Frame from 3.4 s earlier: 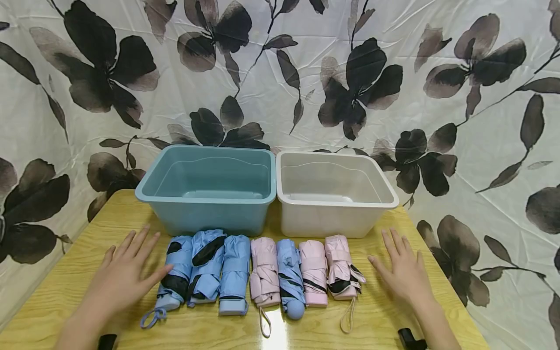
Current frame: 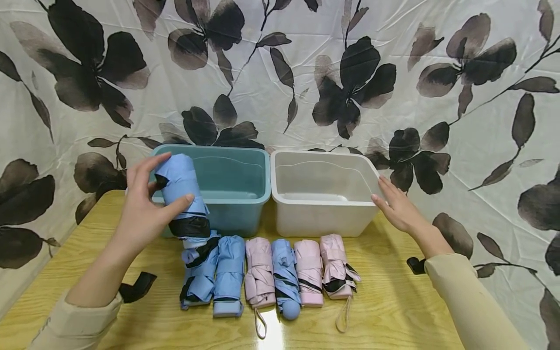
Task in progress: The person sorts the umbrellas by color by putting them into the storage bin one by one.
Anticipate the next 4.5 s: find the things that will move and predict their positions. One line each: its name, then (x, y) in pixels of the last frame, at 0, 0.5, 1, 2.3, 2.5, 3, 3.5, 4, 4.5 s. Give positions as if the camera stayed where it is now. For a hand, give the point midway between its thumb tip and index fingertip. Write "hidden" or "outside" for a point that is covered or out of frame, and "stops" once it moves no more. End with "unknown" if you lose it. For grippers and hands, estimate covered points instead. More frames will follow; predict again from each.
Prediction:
blue folded umbrella with black band: (185, 199) (222, 157) (247, 169) (252, 191) (252, 192) (246, 193) stops
left hand: (174, 175) (213, 135) (238, 147) (250, 186) (252, 188) (253, 187) (248, 173) (222, 186) (200, 231)

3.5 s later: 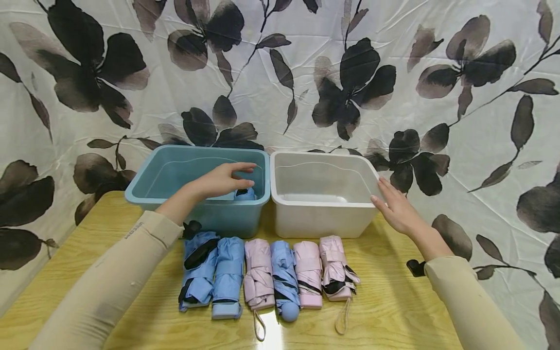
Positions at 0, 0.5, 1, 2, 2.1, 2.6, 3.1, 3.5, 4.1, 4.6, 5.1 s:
blue folded umbrella with black patch: (200, 270) (200, 270) (200, 270) (199, 272) (199, 272) (197, 273) (192, 265) (191, 255) (201, 189) (222, 161) (230, 170)
left hand: (247, 174) (221, 187) (199, 232) (208, 250) (207, 250) (203, 250) (195, 241) (192, 231) (196, 170) (216, 144) (223, 157)

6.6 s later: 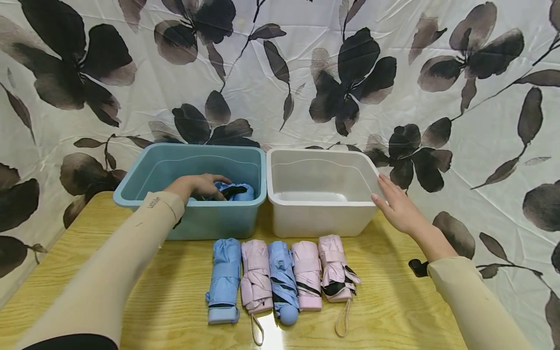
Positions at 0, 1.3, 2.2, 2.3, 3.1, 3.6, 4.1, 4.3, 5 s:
blue folded umbrella with flat handle: (225, 280) (225, 280) (225, 280) (224, 280) (226, 281) (221, 284) (213, 278) (209, 271) (189, 207)
left hand: (222, 192) (213, 181) (219, 251) (222, 254) (226, 259) (222, 261) (213, 254) (207, 246) (177, 184)

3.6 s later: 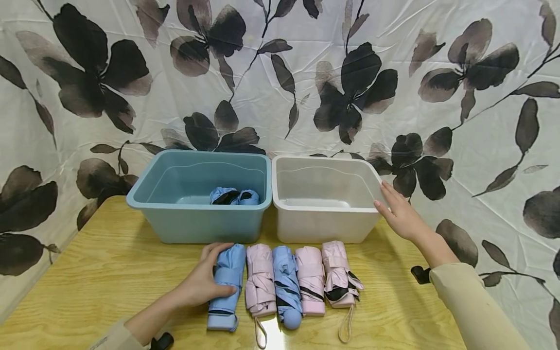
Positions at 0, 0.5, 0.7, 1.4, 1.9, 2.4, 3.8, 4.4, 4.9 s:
blue folded umbrella with flat handle: (227, 286) (220, 278) (216, 271) (199, 207) (191, 165) (190, 172) (202, 196) (195, 196) (195, 196)
left hand: (228, 262) (220, 255) (215, 247) (189, 186) (181, 147) (187, 158) (200, 197) (203, 189) (212, 175)

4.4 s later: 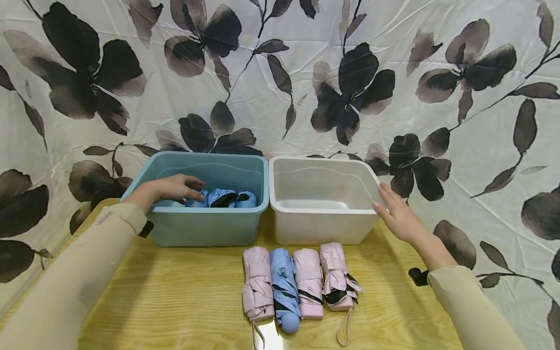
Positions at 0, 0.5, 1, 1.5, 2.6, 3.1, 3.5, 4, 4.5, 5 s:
pink folded umbrella with wrist loop: (258, 283) (258, 283) (258, 283) (258, 283) (258, 283) (257, 282) (266, 264) (284, 200) (302, 166) (301, 183)
left hand: (199, 191) (208, 177) (222, 203) (245, 251) (259, 261) (258, 259) (264, 241) (275, 181) (292, 152) (296, 173)

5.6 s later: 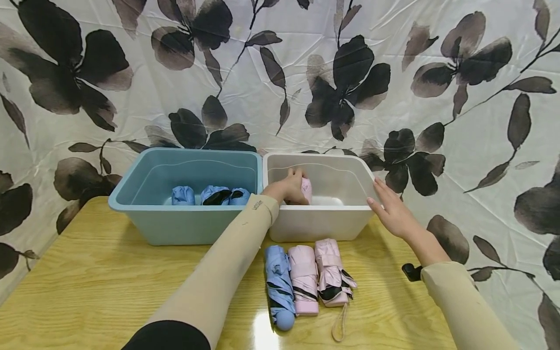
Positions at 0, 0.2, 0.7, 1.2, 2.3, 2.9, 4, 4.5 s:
pink folded umbrella with wrist loop: (303, 191) (302, 194) (296, 202) stops
blue folded umbrella with round handle: (279, 287) (279, 287) (279, 287) (279, 287) (279, 287) (279, 287) (276, 288) (265, 278)
left hand: (300, 191) (298, 194) (304, 198) (306, 197) (280, 202) (272, 252) (270, 258) (257, 248)

